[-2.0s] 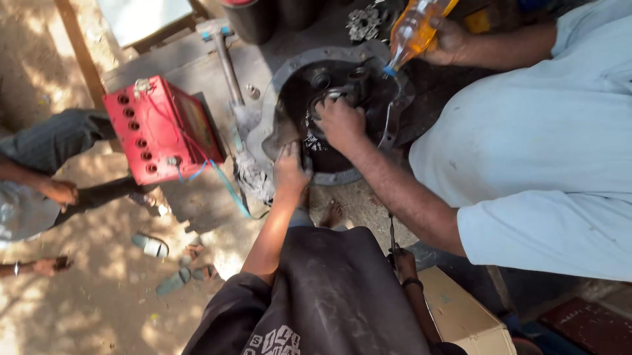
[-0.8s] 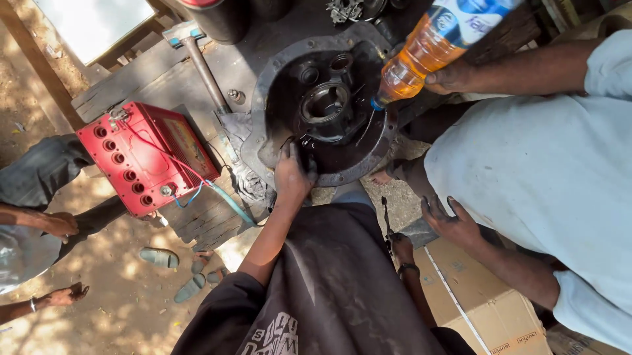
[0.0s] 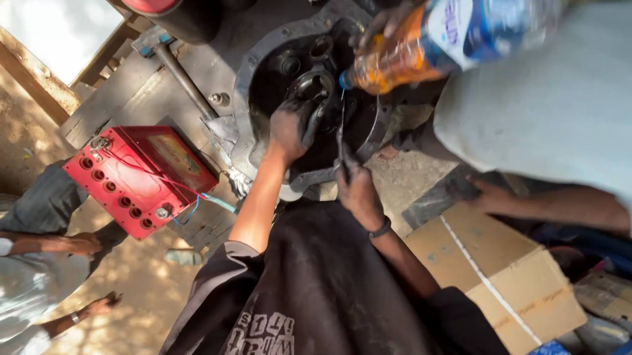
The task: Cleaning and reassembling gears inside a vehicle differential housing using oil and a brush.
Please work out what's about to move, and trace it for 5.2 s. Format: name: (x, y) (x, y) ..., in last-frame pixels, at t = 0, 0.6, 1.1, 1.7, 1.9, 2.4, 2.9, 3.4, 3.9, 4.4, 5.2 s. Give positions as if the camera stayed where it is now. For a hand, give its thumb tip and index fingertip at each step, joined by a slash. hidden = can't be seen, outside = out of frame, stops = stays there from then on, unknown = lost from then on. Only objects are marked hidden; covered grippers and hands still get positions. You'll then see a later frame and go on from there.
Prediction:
white toothbrush: (341, 146) (342, 153) (336, 150) (322, 133) (327, 131) (337, 126) (333, 133) (326, 134) (331, 122) (321, 145) (328, 128)
dark metal gear assembly with two ring bores: (315, 86) (312, 100) (312, 92) (312, 75) (316, 80) (309, 73) (305, 78) (297, 86) (302, 89) (298, 98) (291, 98)
left hand: (319, 117)/(316, 108) (317, 122)/(319, 101) (319, 122)/(322, 99) (323, 115)/(326, 94) (324, 100)/(326, 88) (317, 100)/(319, 87) (332, 88)/(320, 85) (325, 98)/(306, 108) (321, 106)/(310, 107) (311, 129)/(300, 123) (311, 102)/(299, 117)
right hand: (344, 174)/(343, 158) (345, 165)/(346, 154) (331, 167)/(333, 160) (317, 146)/(310, 140) (323, 135)/(319, 133) (337, 170)/(341, 154) (335, 163)/(339, 157) (325, 156)/(335, 157) (325, 163)/(329, 150) (313, 175)/(318, 161) (326, 167)/(325, 162)

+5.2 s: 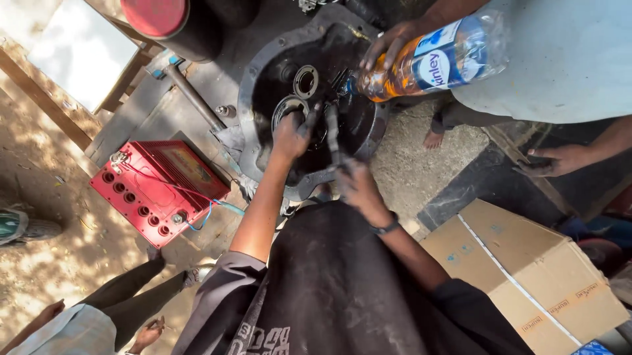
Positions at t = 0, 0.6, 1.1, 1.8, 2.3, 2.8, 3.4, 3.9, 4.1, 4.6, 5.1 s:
white toothbrush: (333, 133) (324, 128) (326, 142) (327, 123) (322, 143) (325, 107) (325, 96) (329, 93) (332, 110) (332, 125) (338, 124)
dark metal gear assembly with two ring bores: (296, 106) (289, 105) (289, 99) (294, 107) (293, 102) (294, 109) (295, 109) (298, 103) (301, 105) (301, 114) (304, 141)
left hand: (314, 109)/(304, 125) (310, 107)/(298, 117) (310, 101)/(299, 115) (307, 112)/(302, 108) (302, 116)/(302, 108) (310, 114)/(309, 113) (310, 120)/(310, 115) (307, 117)/(305, 106) (313, 114)/(312, 108) (313, 119)/(311, 113) (315, 156)/(313, 150)
right hand: (333, 172)/(332, 167) (327, 174)/(335, 176) (333, 182)/(336, 170) (327, 162)/(331, 158) (328, 177)/(330, 159) (328, 146)/(328, 125) (321, 146)/(323, 131) (325, 148)/(330, 135) (328, 147)/(333, 134) (326, 157)/(332, 139) (346, 178)/(344, 153)

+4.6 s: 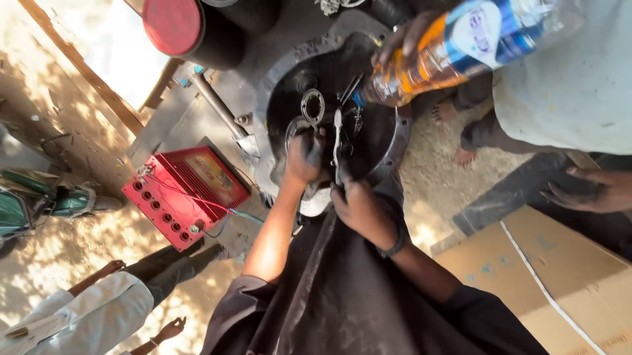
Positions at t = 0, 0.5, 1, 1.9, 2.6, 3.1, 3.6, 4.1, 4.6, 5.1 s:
white toothbrush: (337, 141) (342, 141) (336, 156) (345, 160) (315, 187) (314, 187) (325, 158) (314, 141) (323, 134) (319, 120)
dark metal gear assembly with two ring bores: (306, 126) (311, 151) (306, 134) (292, 136) (287, 131) (294, 139) (297, 136) (288, 144) (287, 133) (288, 120)
left hand: (318, 131)/(317, 124) (323, 166)/(321, 159) (302, 167)/(307, 147) (291, 144)/(300, 131) (288, 136)/(301, 133) (291, 147)/(300, 140) (289, 147)/(296, 133) (282, 142)/(294, 132) (281, 140)/(296, 128) (280, 137)/(290, 121)
right hand: (330, 175)/(336, 155) (349, 199)/(349, 171) (351, 197)/(358, 189) (356, 166)/(354, 158) (326, 206)/(326, 197) (321, 213)/(327, 211) (336, 197)/(339, 195) (343, 156)/(347, 157) (342, 174)/(346, 167) (335, 154)/(338, 153)

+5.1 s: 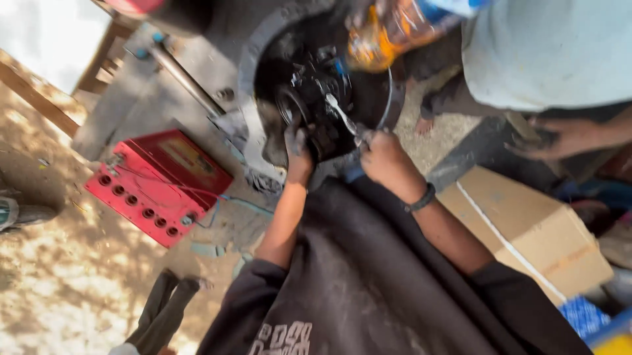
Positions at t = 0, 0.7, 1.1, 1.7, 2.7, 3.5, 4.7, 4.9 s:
white toothbrush: (344, 116) (311, 104) (311, 107) (307, 114) (375, 100) (325, 111) (320, 96) (339, 108)
dark metal gear assembly with two ring bores: (303, 116) (306, 130) (303, 130) (307, 134) (306, 130) (300, 115) (285, 123) (286, 121)
left hand: (300, 134)/(303, 117) (290, 103)/(310, 103) (279, 102)/(309, 99) (283, 105)/(298, 95) (290, 106)/(292, 98) (325, 131)/(315, 117) (314, 117)/(304, 114) (314, 132)/(301, 121)
right hand: (361, 150)/(362, 148) (347, 135)/(344, 139) (331, 130)/(334, 133) (331, 142)/(329, 134) (406, 131)/(397, 124) (357, 100)/(348, 95) (356, 107)/(355, 106) (362, 114)/(362, 108)

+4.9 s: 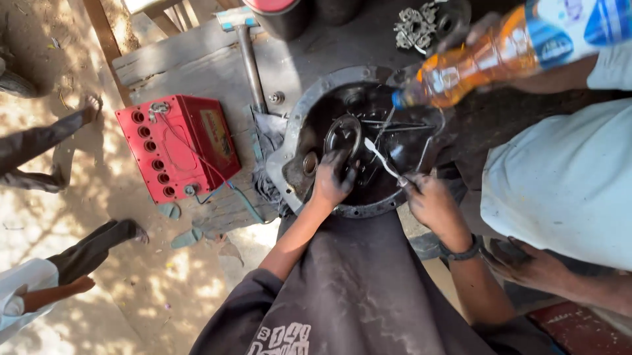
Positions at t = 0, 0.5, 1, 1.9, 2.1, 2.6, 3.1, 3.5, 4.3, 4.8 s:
white toothbrush: (384, 162) (371, 149) (367, 180) (409, 213) (410, 216) (409, 202) (428, 182) (416, 174) (417, 172) (414, 167)
dark metal gear assembly with two ring bores: (338, 143) (343, 147) (345, 142) (354, 147) (364, 157) (401, 160) (400, 165) (401, 161) (397, 157) (398, 153)
left hand: (354, 168)/(350, 151) (354, 175)/(351, 151) (335, 177)/(352, 148) (358, 183)/(362, 164) (357, 184)/(365, 174) (369, 190)/(388, 181) (369, 199)/(382, 155) (371, 197)/(385, 151) (370, 195)/(385, 148) (370, 197)/(379, 157)
right hand: (401, 179)/(402, 174) (380, 182)/(383, 183) (370, 205)/(372, 212) (421, 246)/(414, 241) (422, 246)/(424, 237) (424, 228)/(428, 226) (451, 203)/(456, 199) (447, 193)/(452, 186) (446, 193)/(446, 186) (450, 188)/(450, 182)

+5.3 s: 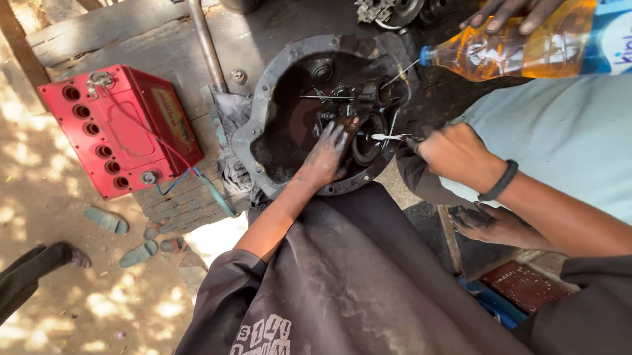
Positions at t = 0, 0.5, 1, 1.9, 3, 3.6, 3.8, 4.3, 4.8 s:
white toothbrush: (393, 137) (378, 134) (388, 137) (368, 128) (378, 151) (388, 142) (382, 131) (390, 125) (396, 125)
left hand: (344, 173)/(351, 128) (339, 172)/(346, 125) (340, 171)/(344, 129) (337, 164)/(344, 115) (338, 170)/(348, 121) (335, 169)/(345, 119) (335, 170)/(347, 119) (331, 165)/(335, 118) (341, 160)/(353, 119)
right hand: (429, 157)/(406, 139) (423, 161)/(426, 152) (409, 161)/(414, 151) (390, 148)/(384, 136) (402, 154)/(398, 151) (412, 165)/(410, 158) (415, 158)/(410, 143) (403, 149)/(405, 131) (408, 144)/(409, 133)

